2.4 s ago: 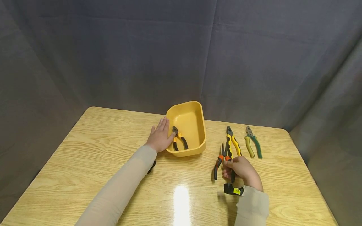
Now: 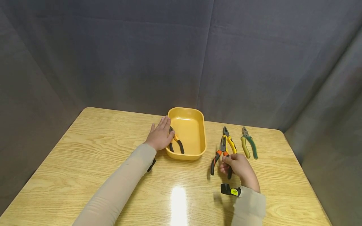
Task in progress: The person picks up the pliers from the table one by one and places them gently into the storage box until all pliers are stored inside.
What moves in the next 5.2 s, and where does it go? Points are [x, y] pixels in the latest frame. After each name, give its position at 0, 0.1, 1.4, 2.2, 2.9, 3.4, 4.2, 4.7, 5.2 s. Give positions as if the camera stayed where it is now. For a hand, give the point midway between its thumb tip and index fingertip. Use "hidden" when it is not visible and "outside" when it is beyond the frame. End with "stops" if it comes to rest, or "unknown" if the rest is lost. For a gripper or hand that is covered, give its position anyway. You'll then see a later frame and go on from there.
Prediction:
orange and black needle-nose pliers: [222, 155] [221, 154] [217, 147] [211, 145] [207, 138] [202, 133] [194, 130] [193, 127] [191, 128]
right hand: [220, 158] [220, 157] [215, 149] [210, 146] [205, 141] [201, 136] [195, 132] [193, 130] [192, 130]

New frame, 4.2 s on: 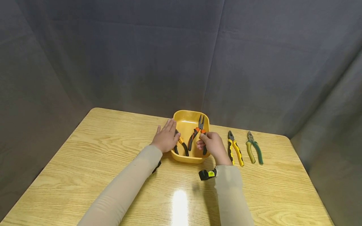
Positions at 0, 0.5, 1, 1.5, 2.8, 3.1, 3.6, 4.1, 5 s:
orange and black needle-nose pliers: [199, 132] [197, 130] [196, 130] [195, 130] [193, 134] [192, 135] stops

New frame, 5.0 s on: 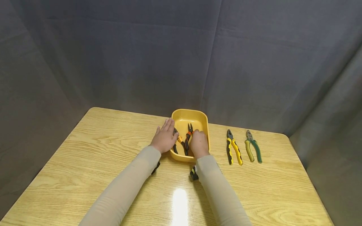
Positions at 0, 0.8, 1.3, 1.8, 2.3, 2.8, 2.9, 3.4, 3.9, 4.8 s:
right hand: [194, 135] [194, 135] [193, 136] [192, 136] [192, 128] [195, 124] [196, 124] [202, 123] [203, 127] [212, 131]

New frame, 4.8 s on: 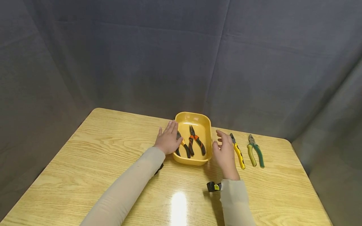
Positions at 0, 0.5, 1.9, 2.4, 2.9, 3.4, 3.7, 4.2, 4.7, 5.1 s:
right hand: [214, 134] [219, 136] [237, 147] [237, 149] [237, 151] [238, 153] stops

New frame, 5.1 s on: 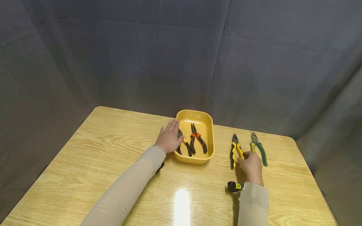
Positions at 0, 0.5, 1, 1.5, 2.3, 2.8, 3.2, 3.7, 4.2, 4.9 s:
right hand: [239, 154] [236, 156] [233, 157] [233, 154] [233, 154] [233, 155] [233, 155] [234, 154] [234, 153] [232, 151]

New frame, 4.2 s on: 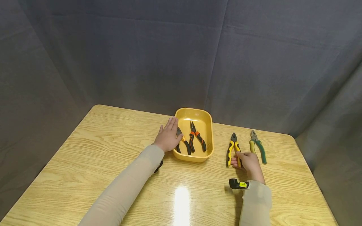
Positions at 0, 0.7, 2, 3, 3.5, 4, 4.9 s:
yellow and black combination pliers: [234, 146] [231, 144] [231, 140] [227, 136] [227, 136] [224, 133] [217, 128]
right hand: [233, 152] [232, 149] [232, 145] [228, 142] [227, 141] [225, 139] [218, 135]

